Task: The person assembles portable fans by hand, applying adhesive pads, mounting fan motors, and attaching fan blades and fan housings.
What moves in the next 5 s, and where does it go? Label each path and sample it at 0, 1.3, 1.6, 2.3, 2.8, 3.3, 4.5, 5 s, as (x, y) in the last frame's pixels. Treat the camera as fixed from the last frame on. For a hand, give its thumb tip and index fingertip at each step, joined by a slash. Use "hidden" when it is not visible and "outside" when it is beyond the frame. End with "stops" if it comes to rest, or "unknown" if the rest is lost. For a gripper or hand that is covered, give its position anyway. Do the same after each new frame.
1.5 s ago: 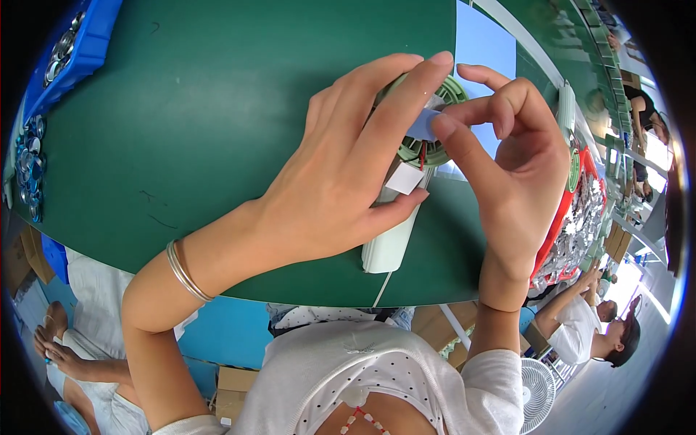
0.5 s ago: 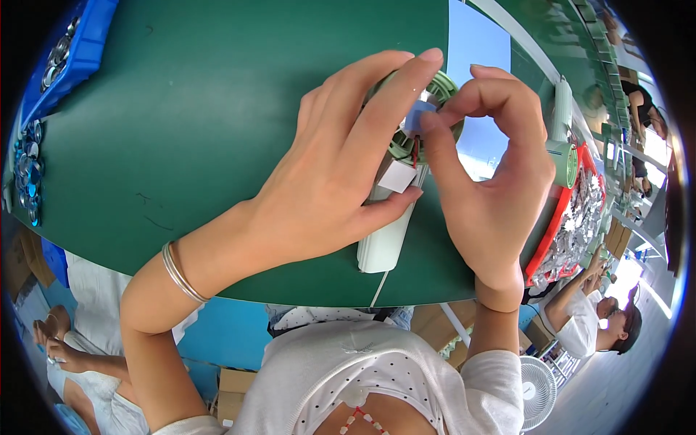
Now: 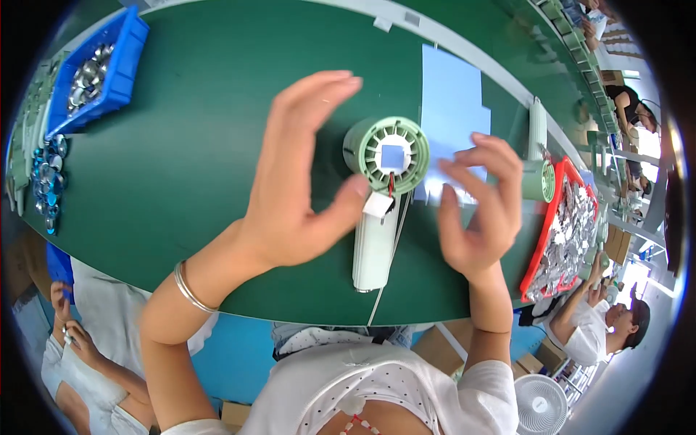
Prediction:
left hand: (356, 184)/(359, 83) (395, 216)/(405, 99) (392, 215)/(403, 101) (389, 215)/(401, 99) (382, 214)/(392, 100) (365, 202)/(395, 130) (367, 193)/(377, 92) (373, 194)/(380, 97)
right hand: (449, 175)/(440, 156) (433, 166)/(426, 139) (433, 165)/(424, 137) (432, 168)/(420, 139) (397, 168)/(398, 155) (422, 198)/(421, 179) (490, 108)/(495, 105) (491, 116)/(506, 115)

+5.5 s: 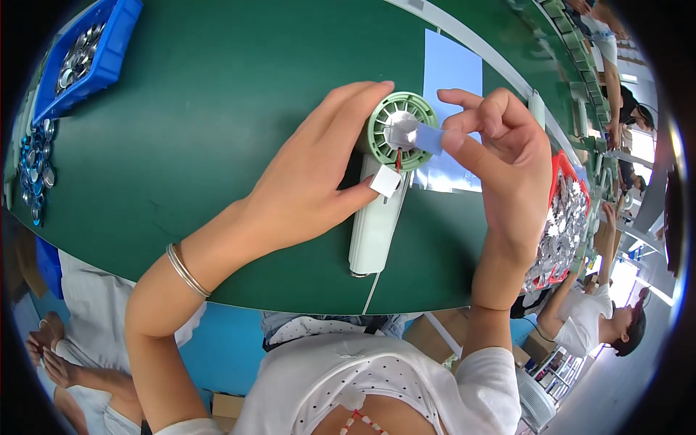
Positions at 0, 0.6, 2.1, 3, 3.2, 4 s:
small blue adhesive pad: (430, 139) (407, 131) (406, 133) (403, 126) (403, 126) hidden
white square wired cooling chip: (385, 181) (385, 181) (385, 181) (415, 140) (415, 133) (416, 131)
left hand: (375, 177)/(388, 88) (381, 177)/(396, 90) (378, 176)/(393, 84) (394, 177)/(394, 94) (387, 175)/(398, 89) (387, 172)/(402, 91)
right hand: (445, 140)/(480, 135) (424, 130)/(466, 134) (427, 134)/(451, 128) (426, 151)/(426, 126) (432, 146)/(428, 119) (433, 146)/(425, 114)

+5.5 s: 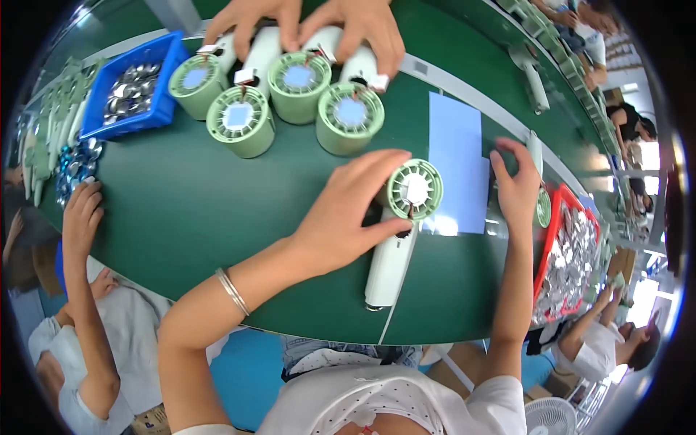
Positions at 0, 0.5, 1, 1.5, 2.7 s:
right hand: (494, 156)/(499, 143) (490, 163)/(493, 157) (494, 162)/(497, 159) (493, 160)/(496, 157) (431, 198)/(468, 199)

